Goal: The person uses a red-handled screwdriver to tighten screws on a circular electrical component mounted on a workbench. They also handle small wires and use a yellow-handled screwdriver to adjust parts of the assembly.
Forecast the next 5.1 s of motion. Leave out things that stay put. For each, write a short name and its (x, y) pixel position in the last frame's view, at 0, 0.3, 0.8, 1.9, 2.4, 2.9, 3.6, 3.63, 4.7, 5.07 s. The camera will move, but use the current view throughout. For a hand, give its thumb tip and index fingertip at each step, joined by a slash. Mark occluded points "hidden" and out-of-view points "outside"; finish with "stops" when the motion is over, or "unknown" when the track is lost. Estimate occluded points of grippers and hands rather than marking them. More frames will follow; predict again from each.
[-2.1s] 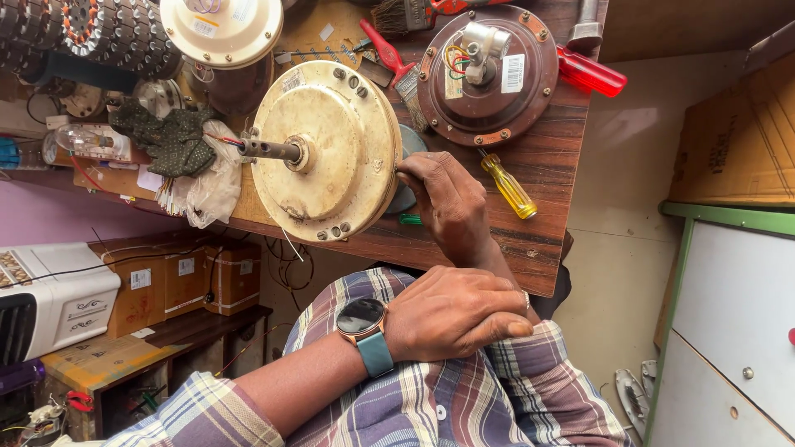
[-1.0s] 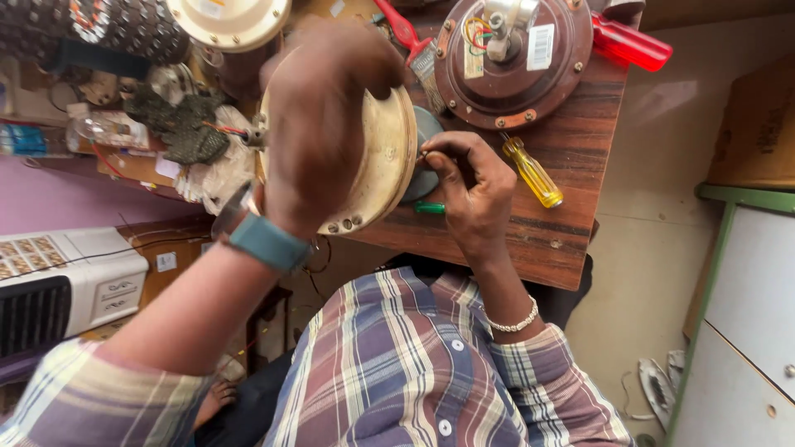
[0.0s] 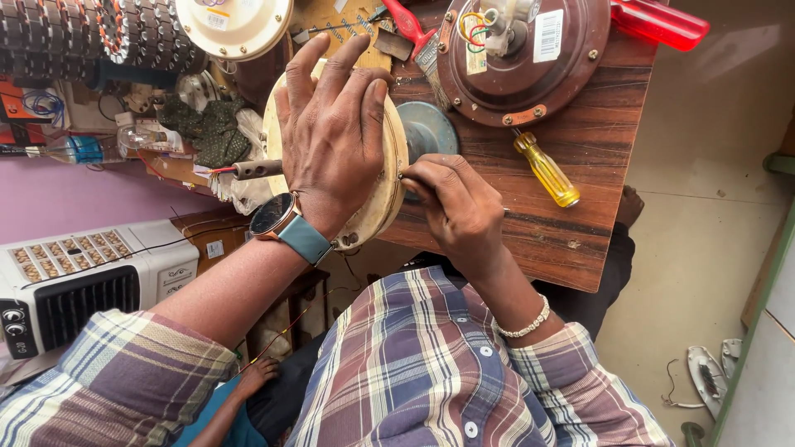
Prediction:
long red-handled screwdriver: (652, 21) (652, 21) (652, 21) (652, 21) (652, 21) (603, 96) (716, 300) (698, 288) (625, 213) (618, 208)
left hand: (378, 87)/(379, 84) (383, 88)/(379, 86) (386, 88)/(383, 86) (381, 101)/(366, 97) (363, 95)/(347, 95) (367, 92)/(346, 97) (379, 179)/(376, 151) (378, 178)/(375, 152) (395, 177)/(389, 173) (393, 180)/(381, 177)
right hand: (405, 174)/(413, 164) (402, 176)/(405, 162) (393, 170)/(404, 162) (389, 172)/(391, 162) (518, 106)/(526, 111) (612, 117)/(618, 104) outside outside (756, 305)/outside (753, 309)/outside

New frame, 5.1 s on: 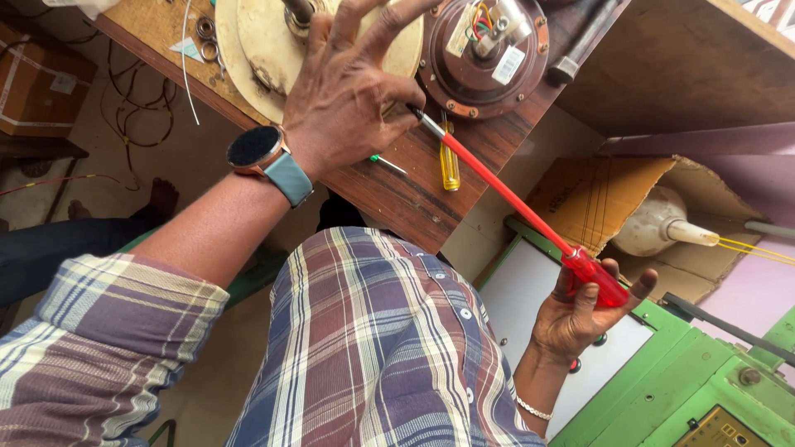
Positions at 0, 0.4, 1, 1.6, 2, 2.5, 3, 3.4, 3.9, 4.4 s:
long red-handled screwdriver: (524, 211) (529, 214) (536, 219) (538, 225) (559, 215) (557, 213) (551, 216) (528, 209) (523, 214) (525, 208)
left hand: (410, 122)/(405, 114) (403, 118)/(396, 114) (399, 125)/(391, 114) (398, 127)/(390, 115) (394, 119)/(392, 107) (392, 121)/(397, 100) (396, 120)/(403, 97) (400, 126)/(398, 110) (404, 130)/(399, 118) (404, 125)/(402, 111)
right hand: (593, 291)/(651, 278) (605, 293)/(656, 280) (623, 296)/(652, 291) (629, 305)/(665, 303) (669, 289)/(709, 288) (661, 295)/(710, 288) (676, 304)/(700, 294) (623, 276)/(634, 266) (616, 279)/(619, 277) (621, 274)/(624, 275)

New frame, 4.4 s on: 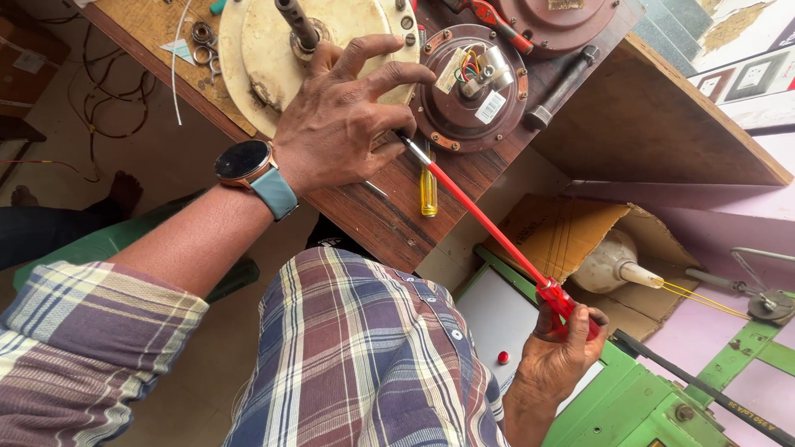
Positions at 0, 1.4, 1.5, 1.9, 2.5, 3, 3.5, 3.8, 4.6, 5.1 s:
long red-handled screwdriver: (503, 241) (523, 245) (527, 251) (527, 256) (530, 262) (519, 256) (522, 252) (526, 250) (524, 246) (525, 252)
left hand: (400, 151)/(400, 138) (396, 152)/(389, 142) (396, 151)/(388, 142) (394, 152)/(390, 144) (398, 149)/(393, 142) (397, 151)/(438, 102) (394, 156)/(434, 104) (394, 159)/(431, 105) (389, 152)/(431, 102) (377, 145)/(417, 115)
right hand: (586, 311)/(588, 312) (607, 331)/(640, 323) (614, 333)/(654, 324) (605, 331)/(644, 327) (611, 347)/(643, 344) (623, 343)/(647, 333) (604, 331)/(641, 326) (609, 331)/(651, 325) (617, 326)/(645, 317) (616, 336)/(666, 324)

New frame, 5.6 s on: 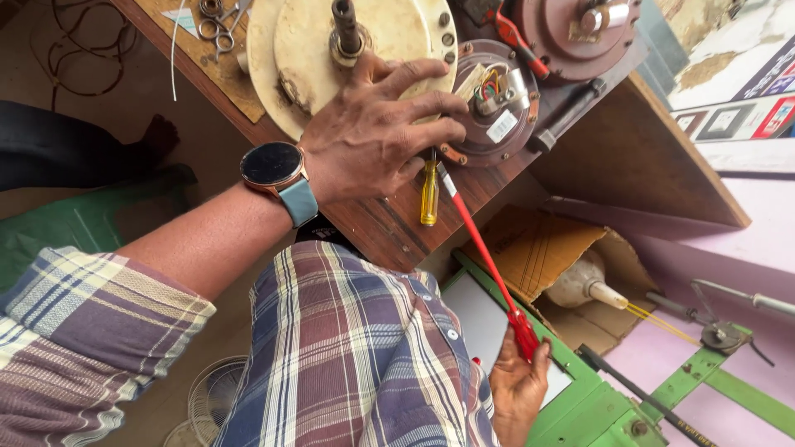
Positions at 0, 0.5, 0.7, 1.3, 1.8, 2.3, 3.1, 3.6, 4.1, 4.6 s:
long red-handled screwdriver: (494, 273) (473, 203) (460, 195) (465, 203) (398, 167) stops
small green-handled screwdriver: hidden hidden hidden (338, 165) (361, 185) (355, 213) (495, 232) (491, 205) (490, 218) (491, 251)
left hand: (421, 159)/(453, 136) (424, 163)/(441, 147) (436, 162)/(444, 142) (367, 196)/(378, 190) (335, 201)/(356, 185) (344, 218)/(343, 221) (490, 215)/(497, 220) (494, 214)/(497, 218) (483, 201)/(491, 164) (502, 229)/(523, 234)
right hand: (550, 343)/(547, 333) (520, 252)/(514, 227) (484, 208)/(478, 192) (488, 239)/(466, 220) (407, 211)/(409, 187) (376, 219)/(367, 203) (512, 263)/(525, 243) (512, 249)/(515, 237) (509, 238)/(507, 230) (508, 231)/(487, 223)

